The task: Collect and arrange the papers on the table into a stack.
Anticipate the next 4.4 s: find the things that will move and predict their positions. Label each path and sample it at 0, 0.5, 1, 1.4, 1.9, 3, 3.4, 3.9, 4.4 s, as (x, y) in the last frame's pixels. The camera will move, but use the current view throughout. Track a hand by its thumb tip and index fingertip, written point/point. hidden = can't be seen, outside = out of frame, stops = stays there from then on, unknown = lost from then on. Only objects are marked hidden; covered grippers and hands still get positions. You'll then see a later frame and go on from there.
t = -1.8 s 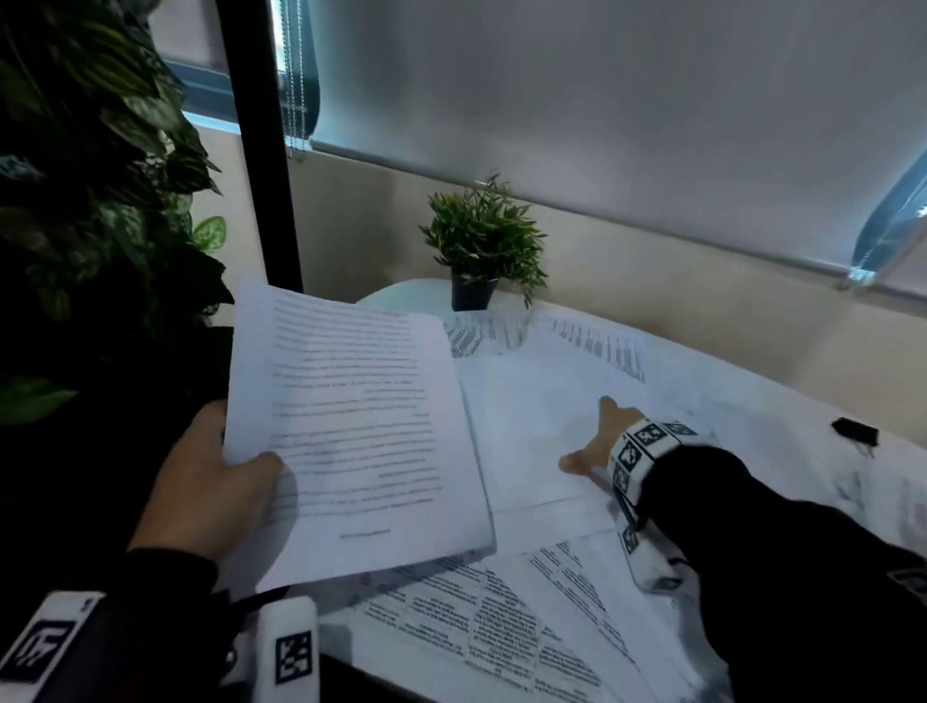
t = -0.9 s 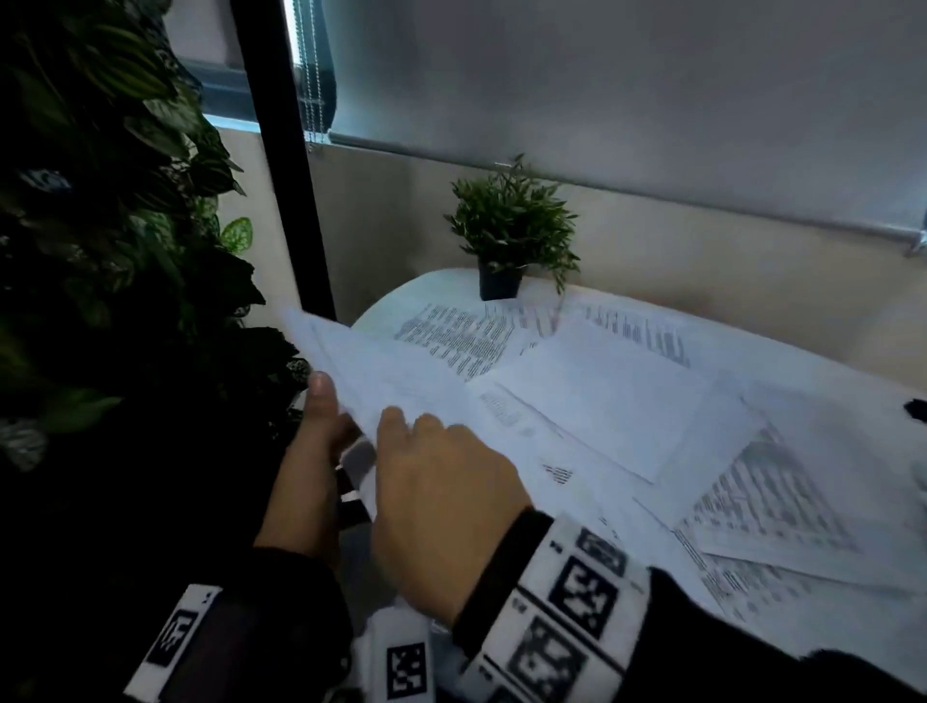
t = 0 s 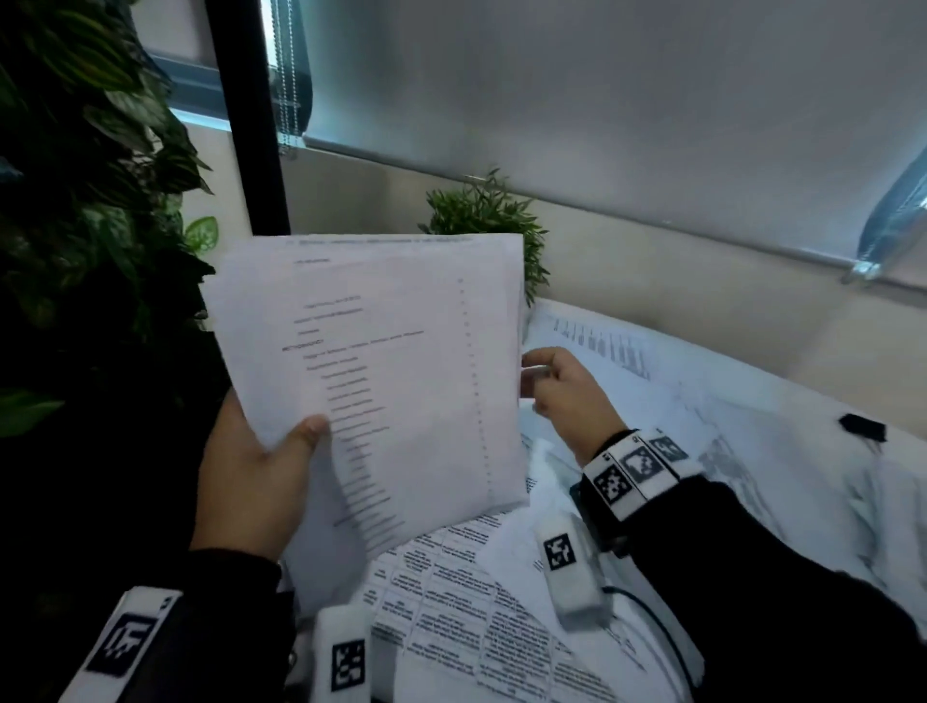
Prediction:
stack of printed papers: (384, 391) (379, 480) (372, 444) (464, 420) (463, 410) (411, 473) (395, 424) (452, 356) (903, 376)
contents page sheets: (398, 391) (385, 479) (377, 444) hidden hidden hidden hidden hidden hidden
sheets with printed tables: (652, 406) (570, 378) (539, 314) (497, 419) (569, 434) (475, 484) hidden hidden hidden
left hand: (320, 413)/(293, 363) (289, 447)/(311, 368) (331, 435)/(355, 406) (319, 386)/(363, 399) (444, 456)/(427, 391) (363, 435)/(376, 419) (342, 427)/(329, 372) (380, 415)/(366, 364) (557, 501)/(526, 450)
right hand: (527, 390)/(515, 366) (536, 416)/(557, 422) (633, 306)/(628, 283) (588, 341)/(575, 337) (497, 297)/(521, 298) (512, 451)/(493, 409) (453, 430)/(498, 367) (517, 443)/(522, 407) outside

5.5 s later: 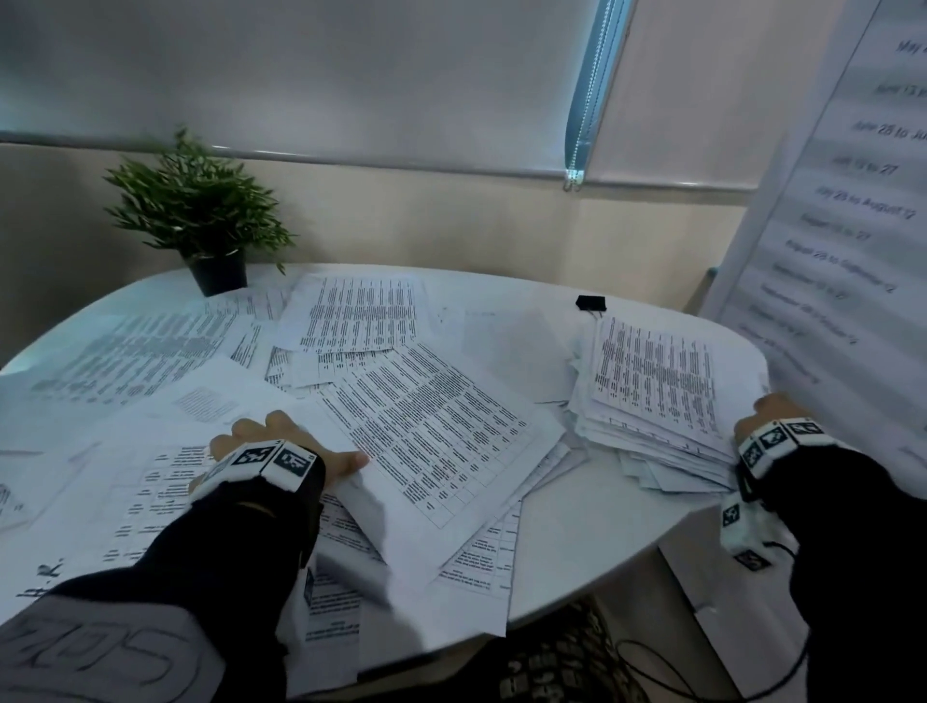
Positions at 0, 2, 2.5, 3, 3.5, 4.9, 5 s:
stack of printed table sheets: (427, 435) outside outside outside outside outside outside
printed table sheet: hidden (407, 502) (58, 337) outside outside hidden hidden
table sheet marked H.R.: (152, 515) (152, 515) (152, 515) (219, 566) (90, 216) outside outside
title page sheets: hidden hidden hidden (159, 411) (159, 411) (135, 286) (108, 327)
left hand: (368, 459)/(268, 445) outside outside outside outside outside outside
right hand: (745, 433)/(757, 421) (387, 467)/(423, 396) (167, 282)/(155, 266) (203, 532)/(214, 427) (203, 201)/(213, 194) (182, 263)/(175, 253) (170, 288)/(155, 280)

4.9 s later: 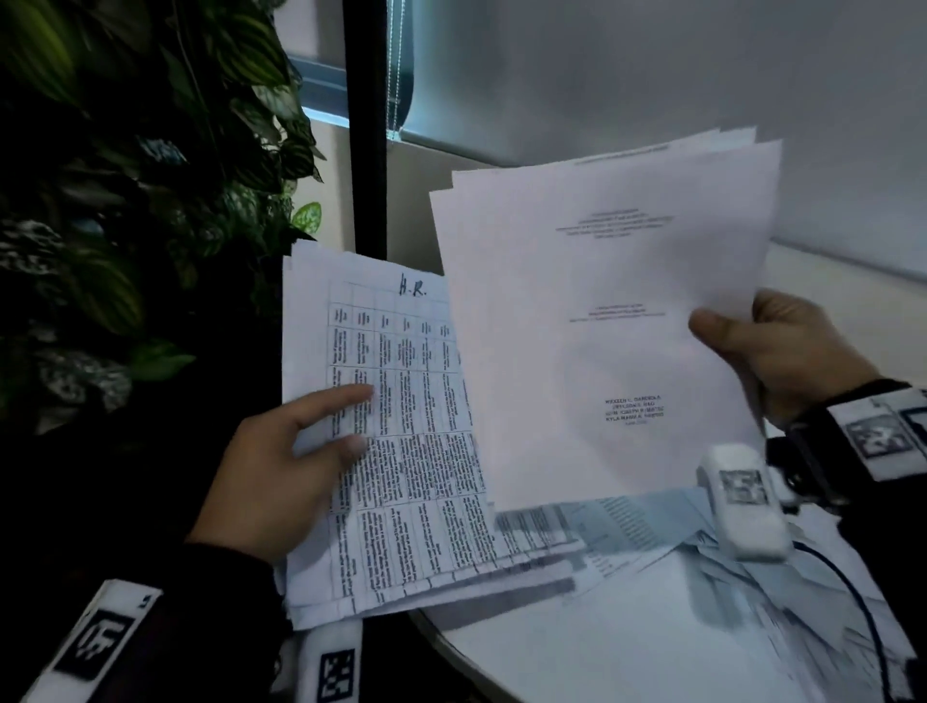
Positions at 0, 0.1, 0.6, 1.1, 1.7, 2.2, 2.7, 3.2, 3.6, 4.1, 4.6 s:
stack of printed table sheets: (398, 435) (385, 439) (400, 406) (355, 430) (395, 433) (364, 445) (372, 449) (399, 448) (465, 424) (561, 436) (595, 414)
title page sheets: (608, 319) (573, 344) (407, 406) (369, 423) hidden hidden hidden hidden hidden hidden hidden
printed list sheet: (630, 529) (630, 529) (630, 529) (553, 449) (415, 410) (362, 424) (373, 432) (410, 445) hidden hidden hidden
table sheets with task list: (508, 343) (508, 343) (508, 343) (508, 343) (508, 343) (515, 356) (521, 367) (582, 323) (467, 409) (567, 438) (601, 417)
left hand: (369, 433)/(383, 392) (384, 423)/(391, 386) (337, 412)/(333, 363) (302, 416)/(326, 371) (348, 382)/(365, 401) (316, 442)/(295, 366) (317, 448)/(303, 370) (350, 425)/(357, 360) (418, 435)/(416, 407) (493, 460)/(424, 371) (529, 464)/(507, 400)
right hand: (682, 320)/(682, 310) (670, 341)/(645, 325) (555, 423)/(587, 385) (586, 457)/(609, 443) (435, 427)/(467, 366) unknown

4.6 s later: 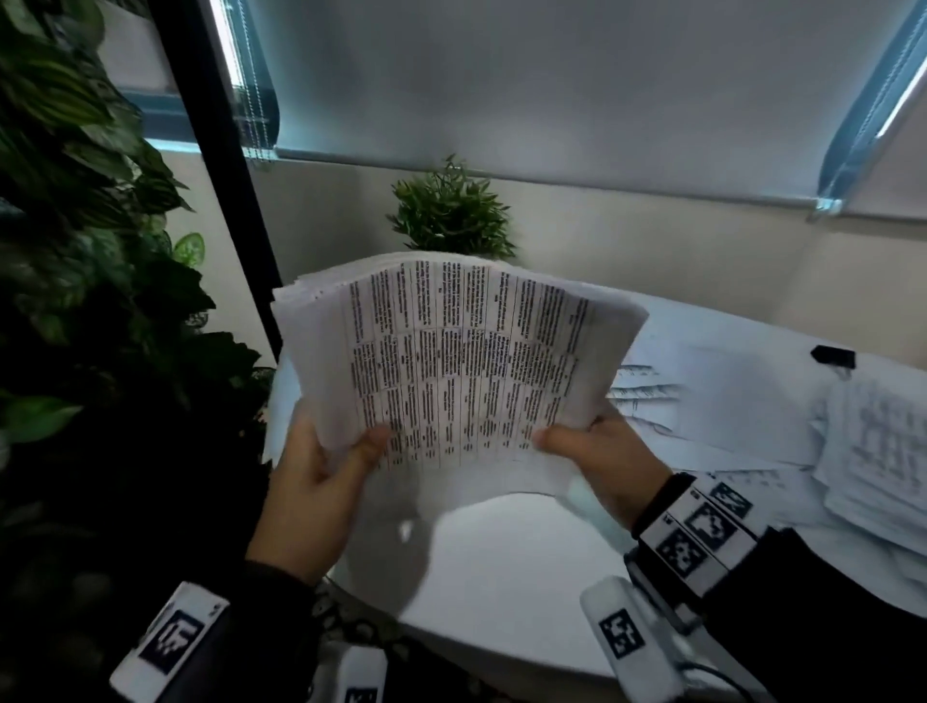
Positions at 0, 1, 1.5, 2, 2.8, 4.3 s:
stack of printed table sheets: (456, 370) outside outside outside stops
table sheets with task list: (456, 370) outside outside outside stops
small bunch of table sheets: (545, 321) (545, 321) (545, 321) (606, 321) (690, 361) (803, 499)
left hand: (388, 423)/(358, 372) (553, 441)/(552, 434) (558, 392)/(555, 383) (614, 393)/(595, 372) (658, 435)/(648, 431) (571, 307)/(585, 296)
right hand: (522, 440)/(520, 396) outside outside (890, 517)/(887, 503) (830, 462)/(817, 453) (841, 519)/(828, 502)

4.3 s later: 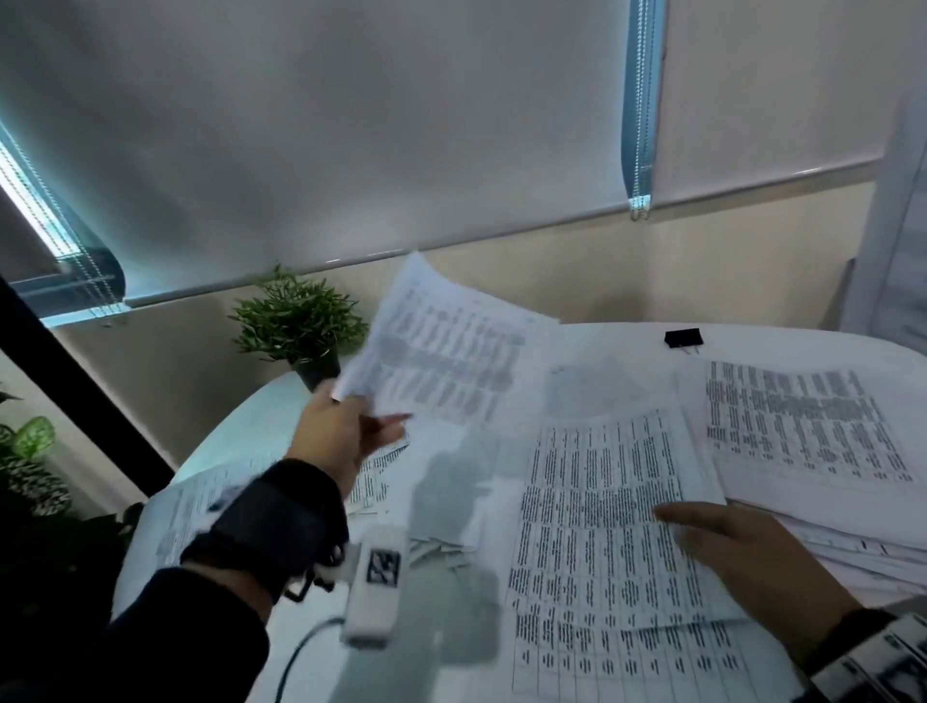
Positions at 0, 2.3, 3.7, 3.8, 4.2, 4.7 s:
small bunch of table sheets: (608, 529) (790, 458) stops
bunch of hand-labelled papers: hidden (575, 440) (617, 432) (578, 464) (324, 514) (218, 622)
sheet with screenshot: hidden hidden (441, 476) (443, 473) (449, 464) (453, 458)
left hand: (369, 399)/(374, 386) (555, 442)/(501, 449) (663, 604)/(578, 443) (531, 539)/(457, 429) (287, 559)/(281, 494) (165, 669)/(129, 597)
right hand: (656, 533)/(641, 519) (898, 487)/(889, 450) (610, 489)/(598, 432) (601, 498)/(575, 465) (379, 450)/(406, 393) (476, 522)/(472, 471)

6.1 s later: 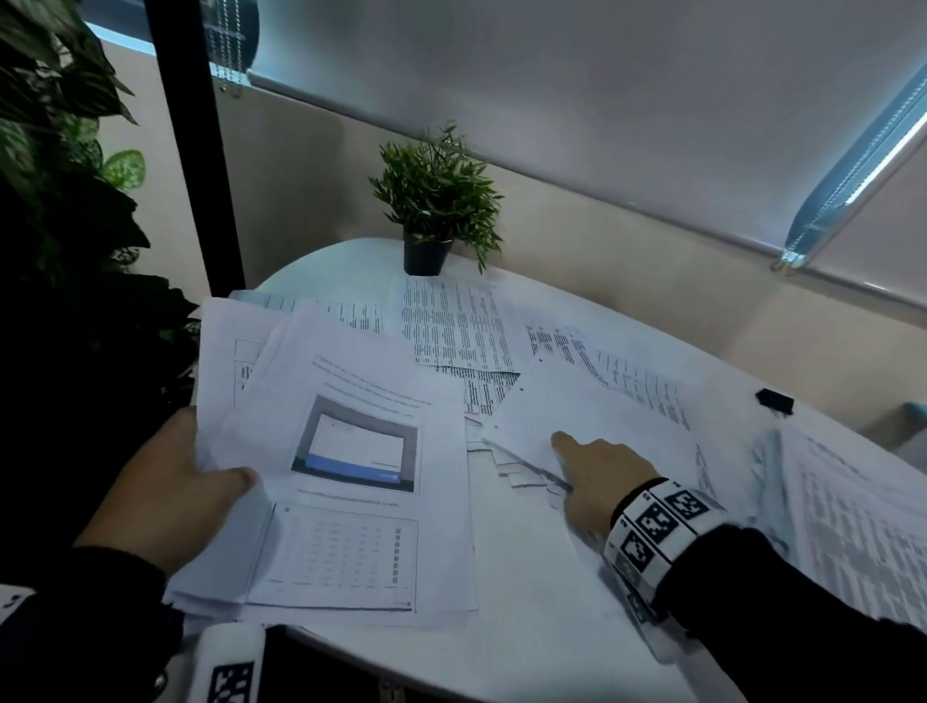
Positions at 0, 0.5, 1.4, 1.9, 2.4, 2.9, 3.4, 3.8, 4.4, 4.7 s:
bunch of hand-labelled papers: (333, 471) (318, 486) (365, 300) (359, 358) (880, 473) (823, 511) hidden hidden hidden hidden
sheet with screenshot: (355, 478) (355, 510) hidden hidden hidden hidden hidden hidden hidden hidden
table sheet marked HR: (594, 420) (459, 377) (363, 313) (367, 365) (880, 473) (823, 511) hidden hidden hidden hidden
printed table sheet: (326, 312) (326, 312) (326, 312) (326, 312) (326, 312) (326, 312) (326, 312) (223, 333) (77, 311) (12, 344)
left hand: (251, 471)/(243, 426) (283, 439)/(311, 436) (301, 405)/(183, 273) unknown
right hand: (580, 486)/(563, 444) (529, 381)/(554, 342) (455, 407)/(463, 353) (475, 409)/(467, 386) outside (815, 469)/(824, 449) (390, 386)/(390, 339) (336, 438)/(313, 393) (282, 431)/(286, 421) (286, 486)/(285, 490)

